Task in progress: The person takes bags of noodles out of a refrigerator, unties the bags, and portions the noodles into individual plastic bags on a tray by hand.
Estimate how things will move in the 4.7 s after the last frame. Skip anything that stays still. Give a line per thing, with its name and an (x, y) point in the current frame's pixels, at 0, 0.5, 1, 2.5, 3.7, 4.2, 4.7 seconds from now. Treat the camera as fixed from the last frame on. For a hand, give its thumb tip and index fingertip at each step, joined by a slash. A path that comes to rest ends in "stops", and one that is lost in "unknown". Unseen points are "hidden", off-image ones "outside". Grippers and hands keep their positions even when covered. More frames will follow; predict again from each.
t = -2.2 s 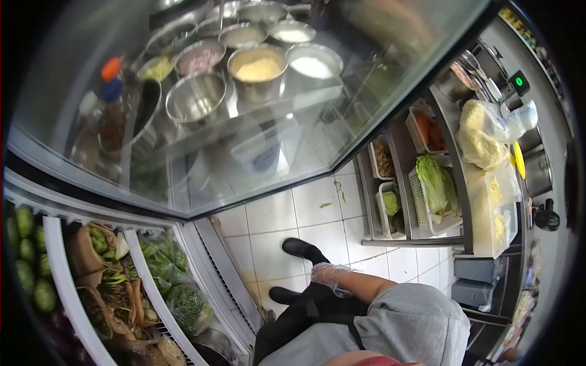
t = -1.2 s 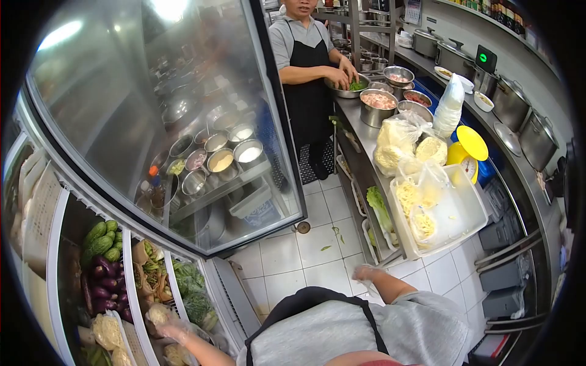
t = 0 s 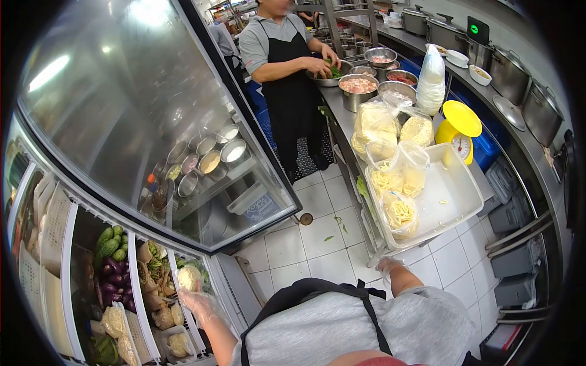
larger clear bag of noodles: (190, 278) (226, 213) (263, 209) (289, 246) (291, 249) (311, 256) (303, 253)
left hand: (180, 286)/(183, 281) (206, 225)/(211, 216) (255, 226)/(241, 205) (284, 252)/(278, 232) (284, 252)/(277, 239) (307, 254)/(299, 243) (299, 245)/(292, 239)
right hand: (376, 270)/(379, 267) (304, 234)/(302, 230) (264, 207)/(273, 182) (291, 252)/(287, 226) (310, 235)/(306, 222) (305, 243)/(306, 235) (298, 243)/(299, 235)

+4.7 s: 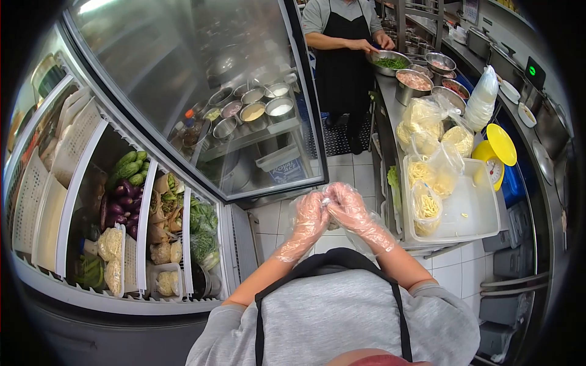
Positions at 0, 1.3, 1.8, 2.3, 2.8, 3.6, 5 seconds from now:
larger clear bag of noodles: (330, 214) (331, 211) (306, 194) (305, 174) (300, 202) (287, 200) (339, 239)
left hand: (328, 206)/(323, 198) (331, 208)/(326, 192) (301, 144)/(300, 139) (305, 143)/(295, 115) (301, 202)/(293, 184) (280, 202)/(276, 187) (165, 252)/(166, 252)
right hand: (329, 202)/(331, 196) (331, 194)/(331, 188) (322, 185)/(328, 140) (307, 178)/(313, 155) (309, 180)/(311, 167) (307, 189)/(302, 177) (340, 233)/(347, 222)

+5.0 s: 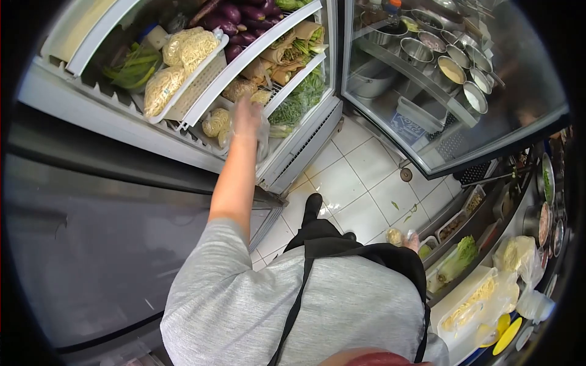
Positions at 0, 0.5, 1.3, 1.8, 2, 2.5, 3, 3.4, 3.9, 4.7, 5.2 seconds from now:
larger clear bag of noodles: (396, 237) (386, 252) (364, 230) (365, 226) (363, 226) (358, 232) (353, 229) (344, 230) (344, 222) (369, 226) (396, 280)
small knotted bag of noodles: (261, 97) (261, 97) (261, 97) (261, 97) (261, 97) (261, 97) (261, 97) (261, 97) (261, 97) (261, 97) (283, 89)
left hand: (247, 94)/(247, 94) (247, 85)/(244, 87) (234, 100)/(230, 94) (227, 98)/(224, 88) (217, 87)/(212, 80) (216, 73)/(212, 69) (220, 61)/(216, 57) (223, 57)/(219, 55) (222, 62)/(218, 61) (255, 87)/(253, 90) (285, 95)/(276, 77)
right hand: (402, 236)/(413, 233) (388, 255)/(396, 255) (367, 224)/(376, 225) (368, 222)/(377, 222) (366, 219)/(375, 222) (360, 227)/(366, 230) (357, 225)/(364, 228) (348, 226)/(352, 229) (347, 219)/(352, 221) (373, 225)/(383, 225) (391, 282)/(399, 284)

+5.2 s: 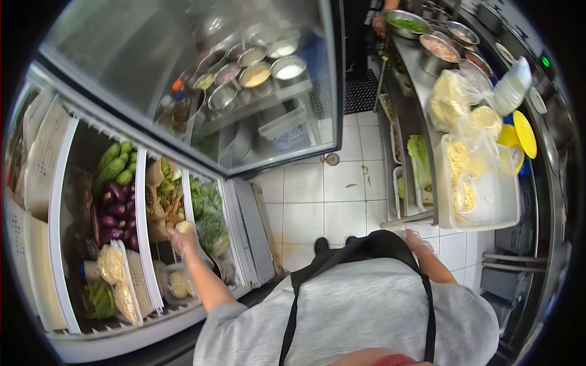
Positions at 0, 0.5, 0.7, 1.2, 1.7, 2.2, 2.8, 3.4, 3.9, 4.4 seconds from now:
glass refrigerator door: (206, 73) (206, 73) (226, 15) (230, 26) (180, 133) (155, 225) stops
larger clear bag of noodles: (400, 234) (404, 260) (419, 269) (449, 290) (470, 305) (541, 245) (535, 185) (521, 180) (514, 183) (517, 188)
small knotted bag of noodles: (184, 228) (377, 122) (394, 68) (361, 151) (330, 212) (309, 249) (477, 183) (481, 210) stops
left hand: (189, 230)/(172, 225) (371, 124)/(379, 109) (392, 62)/(392, 54) (373, 63)/(367, 63) (344, 191)/(335, 185) (325, 253)/(321, 253) (509, 206)/(513, 175) (524, 173)/(519, 169) (513, 161)/(510, 162) (519, 173)/(515, 172)
right hand: (399, 240)/(406, 232) (404, 269)/(414, 264) (404, 296)/(414, 296) (417, 325)/(422, 328) (478, 299)/(482, 301) (554, 251)/(554, 249) (553, 175)/(550, 164) (528, 176)/(527, 165) (533, 167)/(529, 165) (528, 173)/(529, 164)

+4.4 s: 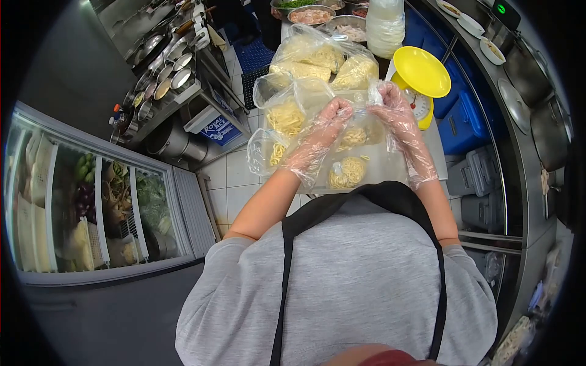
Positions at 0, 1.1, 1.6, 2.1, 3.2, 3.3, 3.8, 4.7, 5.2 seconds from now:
larger clear bag of noodles: (353, 134) (354, 140) (365, 143) (368, 145) (337, 141) (333, 137) (353, 137) (363, 146) (359, 158)
small noodle portion in clear plastic: hidden hidden hidden hidden hidden hidden hidden (402, 94) (358, 117)
left hand: (352, 112)/(351, 113) (352, 111)/(352, 107) (352, 102)/(350, 101) (367, 114)/(364, 109) (343, 101)/(338, 97) (339, 102)/(333, 98) (335, 139)/(337, 128) (335, 167)/(339, 158) (342, 169)/(342, 162)
right hand: (368, 108)/(375, 95) (382, 116)/(387, 104) (378, 117)/(380, 102) (371, 112)/(375, 100) (351, 142)/(352, 129) (363, 152)/(366, 141) (388, 123)/(387, 112) (431, 86)/(424, 82) (360, 147)/(357, 139)

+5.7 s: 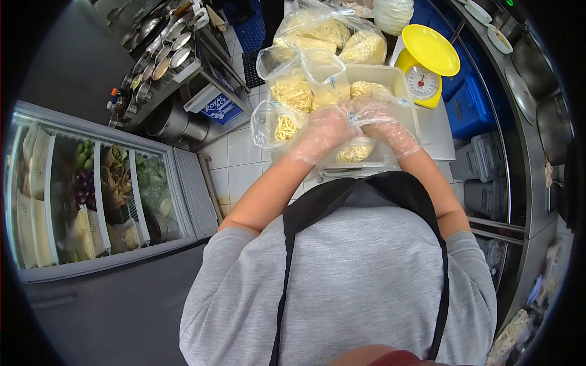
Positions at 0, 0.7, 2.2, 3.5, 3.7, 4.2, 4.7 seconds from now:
larger clear bag of noodles: (364, 119) (365, 111) (367, 118) (377, 110) (379, 114) (370, 117) (370, 113)
left hand: (356, 123)/(339, 120) (354, 122)/(351, 115) (338, 116)/(343, 108) (374, 132)/(365, 100) (366, 130)/(362, 96) (363, 134)/(360, 102) (329, 77)/(322, 68)
right hand: (357, 118)/(356, 111) (366, 116)/(364, 102) (368, 130)/(358, 111) (383, 104)/(379, 90) (376, 116)/(378, 93) (369, 117)/(367, 99) (374, 118)/(372, 98)

